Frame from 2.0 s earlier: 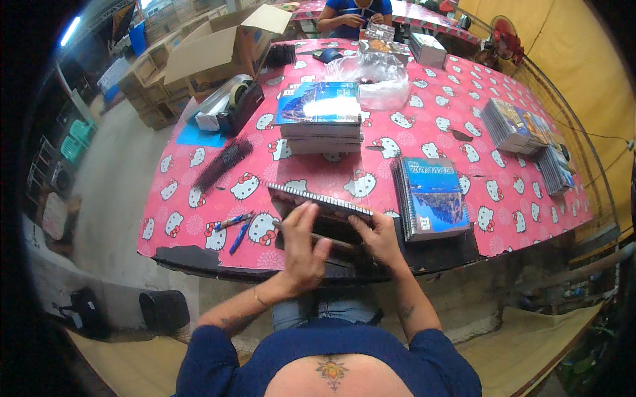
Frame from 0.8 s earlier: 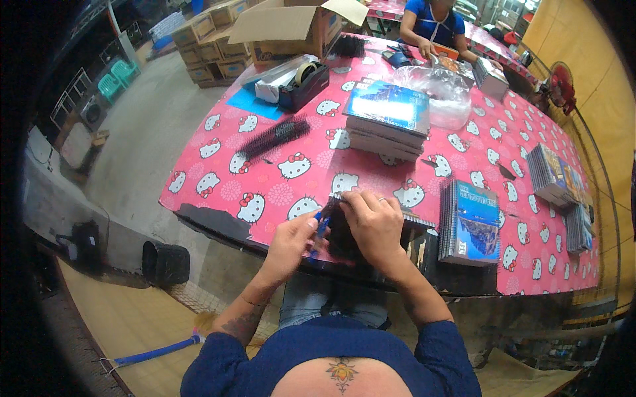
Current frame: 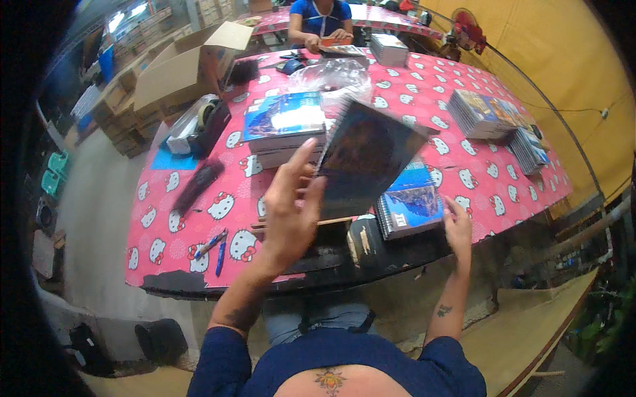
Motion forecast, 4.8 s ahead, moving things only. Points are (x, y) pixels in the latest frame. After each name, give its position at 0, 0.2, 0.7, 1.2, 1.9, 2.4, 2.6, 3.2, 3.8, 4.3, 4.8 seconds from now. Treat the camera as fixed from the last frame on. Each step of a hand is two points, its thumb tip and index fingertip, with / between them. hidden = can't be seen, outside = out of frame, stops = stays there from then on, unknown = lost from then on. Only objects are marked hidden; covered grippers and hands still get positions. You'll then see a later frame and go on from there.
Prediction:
blue spiral notebook: (368, 159) (406, 179) (402, 191) stops
blue spiral notebook: (284, 116) (284, 116) (284, 116) (283, 112) (334, 199) (314, 221) (310, 223) (293, 227) (309, 222) (309, 219) (313, 223)
black spiral coil: hidden hidden hidden hidden hidden hidden hidden (201, 188) (234, 236) (236, 230) (247, 226)
left hand: (325, 184)/(324, 157) (383, 192)/(381, 173) (392, 204)/(388, 185) (269, 132)/(276, 116) (316, 208)/(335, 175) (246, 228)/(239, 208) (205, 188)/(198, 182) (216, 187)/(209, 171) (249, 232)/(249, 227) (257, 228)/(252, 217) (285, 245)/(259, 212)
right hand: (445, 209)/(445, 198) (440, 215)/(440, 202) (441, 211)/(441, 200) (372, 220)/(377, 199) (343, 219)/(348, 193) (332, 226)/(341, 207) (330, 226)/(340, 207) (285, 238)/(283, 214) (265, 224)/(265, 217) (266, 227)/(265, 216) (278, 221)/(275, 213)

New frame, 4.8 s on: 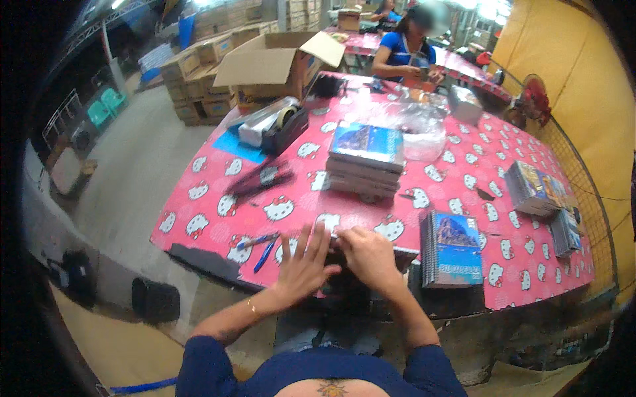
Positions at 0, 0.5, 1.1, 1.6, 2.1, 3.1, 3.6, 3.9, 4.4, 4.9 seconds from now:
blue spiral notebook: (373, 254) (366, 252) (370, 247) (359, 247) (366, 249) (347, 244) (345, 243) (356, 250) (372, 250) (375, 250)
blue-handled pliers: (262, 246) (262, 246) (262, 246) (262, 246) (262, 246) (262, 246) (262, 246) (262, 246) (264, 243) (319, 253)
black spiral coil: (308, 236) (303, 234) (316, 234) (306, 232) (331, 236) (342, 234) (347, 234) (358, 248) (376, 242) (379, 242)
left hand: (337, 265)/(325, 228) (329, 242)/(328, 232) (346, 257)/(333, 218) (348, 267)/(350, 227) (354, 259)/(354, 219) (364, 266)/(371, 226) (373, 284)/(380, 246) (347, 277)/(346, 252) (269, 248)/(263, 237) (308, 240)/(324, 246)
right hand: (340, 242)/(340, 233) (485, 216)/(494, 193) (365, 246)/(365, 234) (363, 248)/(359, 234) (380, 256)/(397, 228) (371, 258)/(365, 252) (372, 260)/(365, 251) (360, 280)/(372, 267) (336, 246)/(341, 227) (341, 233)/(345, 228)

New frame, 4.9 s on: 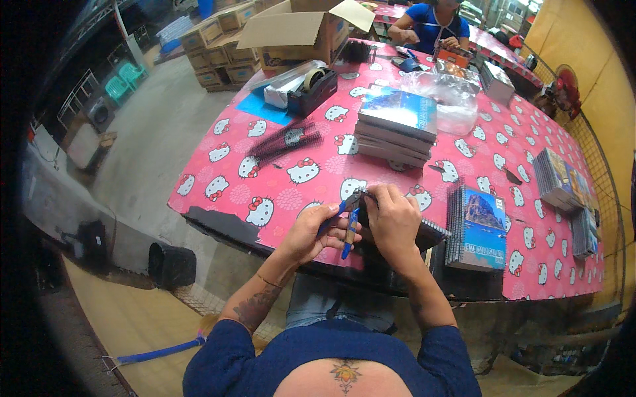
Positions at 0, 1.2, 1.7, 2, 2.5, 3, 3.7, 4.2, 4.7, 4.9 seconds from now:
blue spiral notebook: (402, 220) (484, 229) stops
blue spiral notebook: (397, 110) (401, 105) (432, 191) (427, 204) (395, 217) stops
blue-handled pliers: (345, 218) (284, 206) stops
black spiral coil: hidden hidden hidden hidden hidden (286, 149) (301, 193) (306, 202) (318, 193) (323, 193)
left hand: (334, 205)/(350, 212) (390, 127)/(400, 117) (427, 172)/(445, 164) (425, 199)/(443, 193) (329, 179)/(334, 172) (293, 150)/(293, 143) (320, 200)/(325, 181) (332, 205)/(334, 193) (348, 204)/(346, 192) (356, 204)/(351, 176)
right hand: (369, 199)/(374, 194) (449, 219)/(466, 200) (443, 218)/(453, 204) (425, 233)/(440, 215) (409, 231)/(424, 211) (370, 218)/(378, 193) (353, 203)/(356, 196) (351, 203)/(357, 197) (363, 203)/(365, 194) (376, 204)/(376, 200)

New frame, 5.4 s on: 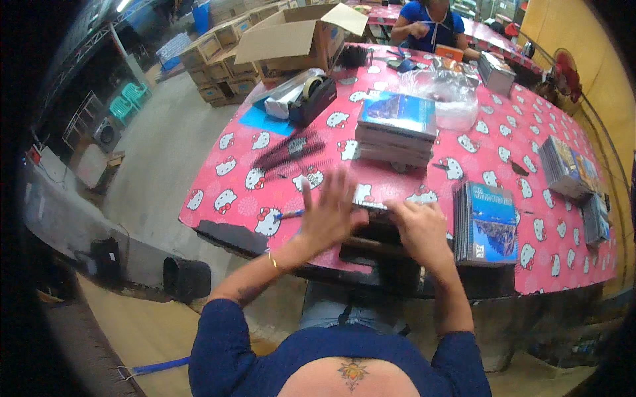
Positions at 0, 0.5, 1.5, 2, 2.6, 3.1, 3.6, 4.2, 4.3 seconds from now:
blue spiral notebook: (390, 220) (387, 217) (381, 222) (372, 217) (368, 214) (399, 231) (401, 218) stops
blue-handled pliers: (290, 215) (290, 215) (290, 215) (290, 215) (290, 215) (312, 220) (337, 224) (295, 217) (295, 217)
black spiral coil: (338, 201) (346, 203) (364, 208) (369, 203) (371, 203) (400, 221) (404, 209) (402, 208) (405, 212)
left hand: (364, 236)/(355, 196) (370, 235)/(366, 194) (385, 252)/(396, 215) (396, 227)/(396, 184) (399, 267)/(406, 225) (314, 219)/(310, 201) (324, 215)/(342, 222) (353, 214)/(356, 196) (377, 213)/(383, 197)
right hand: (393, 217)/(388, 205) (390, 215)/(384, 204) (404, 225)/(407, 214) (401, 228)/(397, 216) (402, 227)/(399, 214) (364, 247)/(356, 232) (365, 203)/(366, 193) (504, 223)/(515, 209) (513, 232)/(522, 219)

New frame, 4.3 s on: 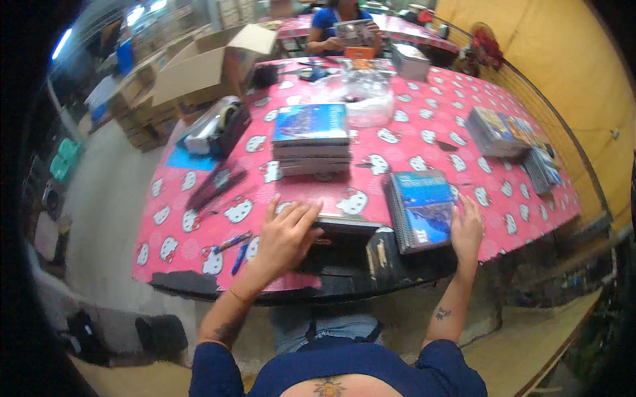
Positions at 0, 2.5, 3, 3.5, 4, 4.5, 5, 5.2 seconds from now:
blue spiral notebook: (336, 226) (429, 208) stops
blue spiral notebook: (311, 122) (311, 122) (311, 122) (311, 122) (316, 125) (314, 125) (303, 129) (339, 148)

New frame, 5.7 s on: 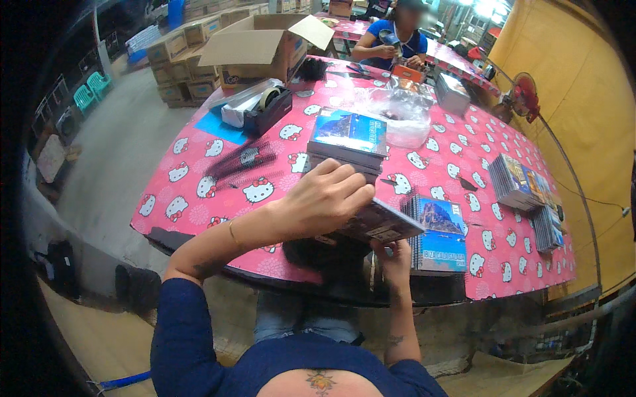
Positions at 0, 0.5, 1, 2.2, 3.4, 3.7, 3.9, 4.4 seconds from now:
blue spiral notebook: (366, 215) (333, 231) (336, 228) (342, 230) (341, 224) (338, 227) (344, 230) (333, 227)
black spiral coil: hidden (252, 182) (244, 172) (268, 211) (283, 213) (293, 217) (292, 215) (307, 212)
left hand: (352, 204)/(363, 193) (295, 211)/(284, 191) (260, 173)/(257, 165) (293, 219)/(292, 207) (323, 247)/(317, 207) (328, 230)/(321, 188) (334, 242)/(333, 201) (339, 242)/(342, 200)
right hand: (372, 240)/(383, 223) (350, 240)/(368, 220) (368, 231)/(389, 212) (305, 219)/(305, 209) (335, 224)/(331, 209) (338, 228)/(338, 205) (360, 234)/(376, 200) (350, 229)/(366, 211)

